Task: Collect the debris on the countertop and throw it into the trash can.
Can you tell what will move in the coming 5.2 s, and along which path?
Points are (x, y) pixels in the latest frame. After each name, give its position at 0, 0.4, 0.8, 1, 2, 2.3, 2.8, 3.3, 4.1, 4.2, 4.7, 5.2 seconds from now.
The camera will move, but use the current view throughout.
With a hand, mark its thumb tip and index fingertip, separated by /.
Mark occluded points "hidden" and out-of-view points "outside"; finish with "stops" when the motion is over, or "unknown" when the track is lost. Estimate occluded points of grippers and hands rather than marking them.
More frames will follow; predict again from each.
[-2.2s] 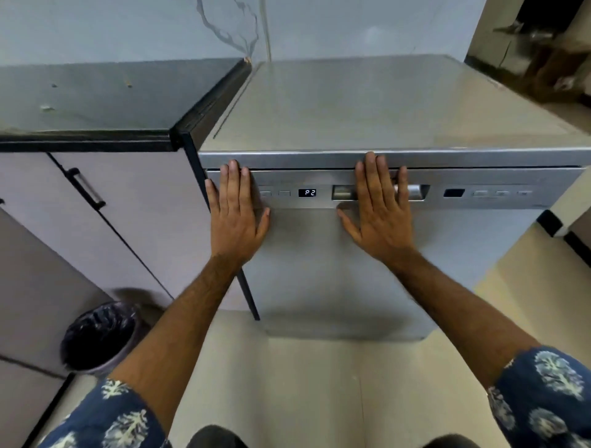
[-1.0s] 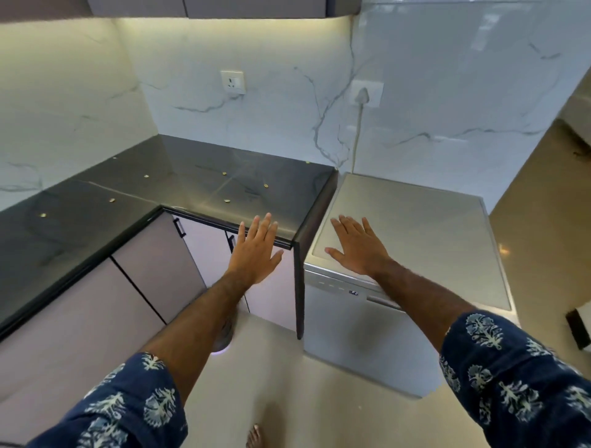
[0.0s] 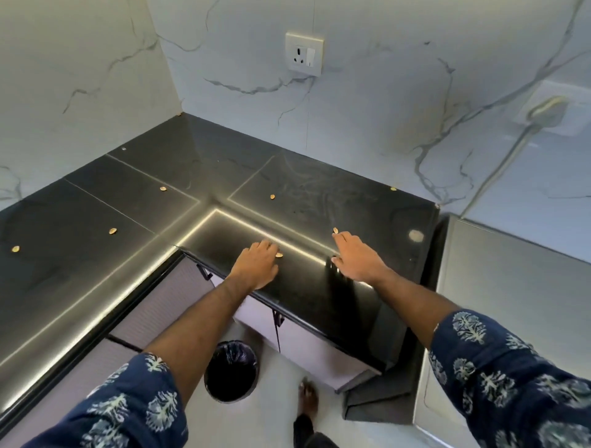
tan nut shell: (279, 255) (280, 251) (281, 246) (279, 237) hidden hidden hidden hidden hidden hidden hidden hidden
tan nut shell: (272, 197) (272, 197) (272, 197) (272, 197) (272, 197) (272, 197) (272, 197) (273, 197) (280, 214) (272, 216) hidden hidden
tan nut shell: (393, 188) (393, 188) (393, 188) (393, 188) (392, 188) (375, 205) (357, 226) hidden hidden hidden hidden hidden
left hand: (275, 265)/(273, 252) (284, 256)/(285, 247) (281, 246)/(285, 245) (277, 230)/(284, 228) (279, 189)/(282, 193) (272, 194)/(269, 194) (271, 197)/(263, 190) (276, 195)/(269, 194) (280, 207)/(280, 207) (273, 210)/(271, 208) (170, 222)/(179, 216) (96, 221)/(92, 226)
right hand: (335, 257)/(336, 236) (326, 230)/(328, 221) (332, 228)/(327, 229) (332, 223)/(329, 215) (389, 195)/(392, 190) (374, 204)/(375, 203) (357, 226)/(359, 223) (352, 228)/(357, 227) (345, 224)/(350, 225) (336, 222)/(341, 225) (229, 216)/(221, 217) (161, 204)/(160, 208)

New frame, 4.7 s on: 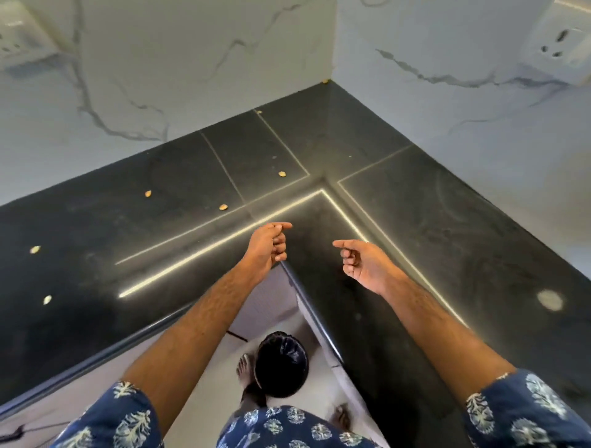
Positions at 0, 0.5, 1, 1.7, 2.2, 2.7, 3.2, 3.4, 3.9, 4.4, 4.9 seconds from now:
tan nut shell: (282, 174) (282, 174) (283, 168) (267, 175) hidden hidden hidden hidden hidden hidden hidden
tan nut shell: (223, 207) (223, 207) (219, 195) (213, 178) hidden hidden hidden hidden hidden hidden hidden
tan nut shell: (148, 193) (148, 193) (148, 193) (148, 193) (148, 193) (147, 191) (115, 214) hidden hidden hidden hidden
left hand: (277, 232)/(289, 230) (212, 194)/(207, 198) (228, 205)/(221, 205) (216, 176)/(219, 173) (140, 198)/(148, 197) (71, 240)/(85, 237) (22, 247)/(8, 253) (29, 246)/(18, 250) (32, 253)/(21, 257) outside outside
right hand: (344, 250)/(333, 248) (275, 198)/(272, 201) (278, 168)/(287, 166) (263, 165)/(255, 164) (184, 184)/(183, 186) (142, 190)/(150, 186) (110, 208)/(97, 211) (92, 216)/(81, 224) (82, 228)/(73, 236) (83, 254)/(72, 259) (51, 295)/(40, 302)

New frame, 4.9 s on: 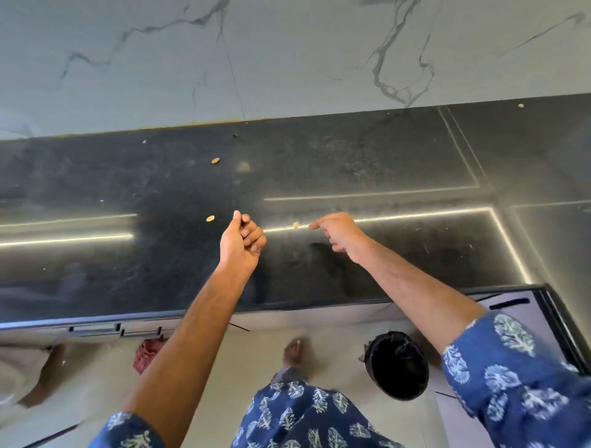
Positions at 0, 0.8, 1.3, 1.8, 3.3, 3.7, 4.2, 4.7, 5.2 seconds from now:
tan nut shell: (296, 224) (288, 225) (288, 209) (289, 193) (304, 232) (303, 242) (353, 289) (428, 415) hidden
left hand: (241, 213)/(248, 221) (202, 209)/(193, 211) (213, 218)/(204, 218) (214, 212)/(209, 213) (223, 157)/(212, 159) (219, 163)/(212, 160) (318, 258)/(305, 257) (411, 364)/(411, 374) (412, 357)/(412, 364)
right hand: (326, 227)/(313, 229) (287, 221)/(296, 224) (285, 225)/(294, 230) (301, 231)/(303, 231) (302, 217)/(294, 212) (301, 228)/(292, 223) (360, 276)/(347, 260) (428, 401)/(424, 391) (419, 380)/(412, 378)

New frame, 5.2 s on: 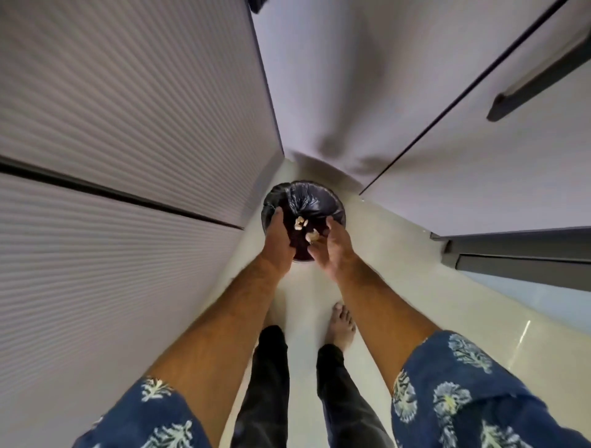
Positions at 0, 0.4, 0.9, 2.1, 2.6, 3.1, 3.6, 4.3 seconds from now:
left hand: (285, 209)/(297, 212) (297, 248)/(285, 208) unknown
right hand: (321, 219)/(313, 225) (314, 253)/(323, 213) (293, 140)/outside outside outside outside outside outside

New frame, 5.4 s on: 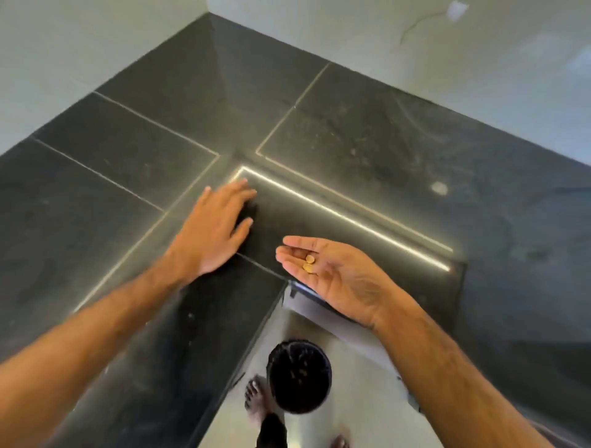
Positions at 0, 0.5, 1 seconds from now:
tan nut shell: (308, 268) (323, 385) outside
small pale shell piece: (310, 259) (318, 356) (323, 424)
left hand: (248, 220)/(250, 194) (240, 410)/(255, 358) (242, 405)/(257, 355)
right hand: (313, 276)/(284, 251) outside/(333, 430) (338, 428)/(335, 423)

